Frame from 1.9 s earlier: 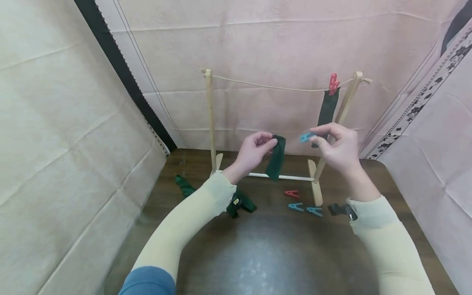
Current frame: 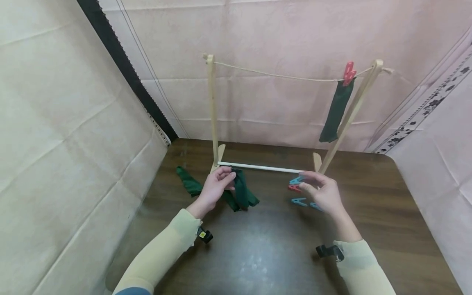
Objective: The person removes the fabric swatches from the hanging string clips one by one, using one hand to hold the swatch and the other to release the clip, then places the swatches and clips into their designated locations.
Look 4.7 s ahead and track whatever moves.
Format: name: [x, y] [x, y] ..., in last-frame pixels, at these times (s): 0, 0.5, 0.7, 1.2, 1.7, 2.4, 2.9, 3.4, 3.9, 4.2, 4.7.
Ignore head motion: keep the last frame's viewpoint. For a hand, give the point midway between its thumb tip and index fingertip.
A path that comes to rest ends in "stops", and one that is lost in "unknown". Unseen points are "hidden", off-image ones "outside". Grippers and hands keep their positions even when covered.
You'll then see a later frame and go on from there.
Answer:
dark green fabric swatch: [240, 188] [229, 184] [223, 182] [216, 182] [211, 188] [212, 182] [213, 183] [210, 185] [213, 191] stops
blue clothespin: [296, 180] [293, 182] [291, 187] [289, 198] [286, 199] [288, 203] [288, 204] [287, 204] [288, 210] stops
left hand: [233, 173] [219, 170] [212, 167] [204, 172] [199, 175] [199, 174] [199, 178] [193, 179] [193, 173] [196, 170] [222, 160]
right hand: [298, 178] [295, 181] [294, 185] [291, 195] [288, 196] [290, 202] [291, 203] [291, 203] [292, 207] [294, 206] [304, 189]

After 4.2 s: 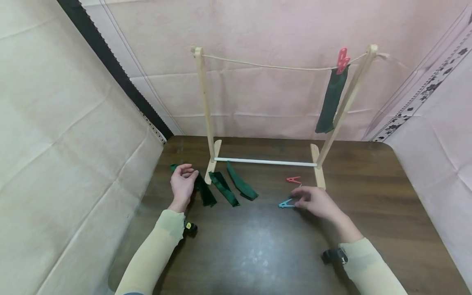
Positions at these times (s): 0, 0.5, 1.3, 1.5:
left hand: [192, 168] [218, 156] [275, 124] [285, 111]
right hand: [292, 199] [302, 182] [326, 128] [327, 114]

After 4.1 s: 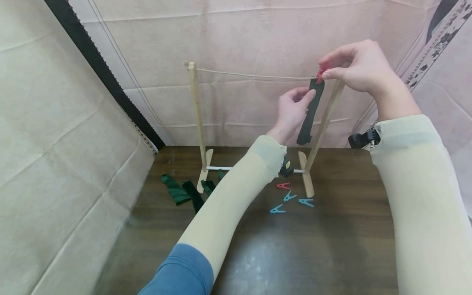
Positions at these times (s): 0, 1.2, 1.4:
dark green fabric swatch: [310, 112] [294, 133] [287, 137]
left hand: [312, 91] [296, 115] [287, 118]
right hand: [319, 68] [333, 57] [332, 64]

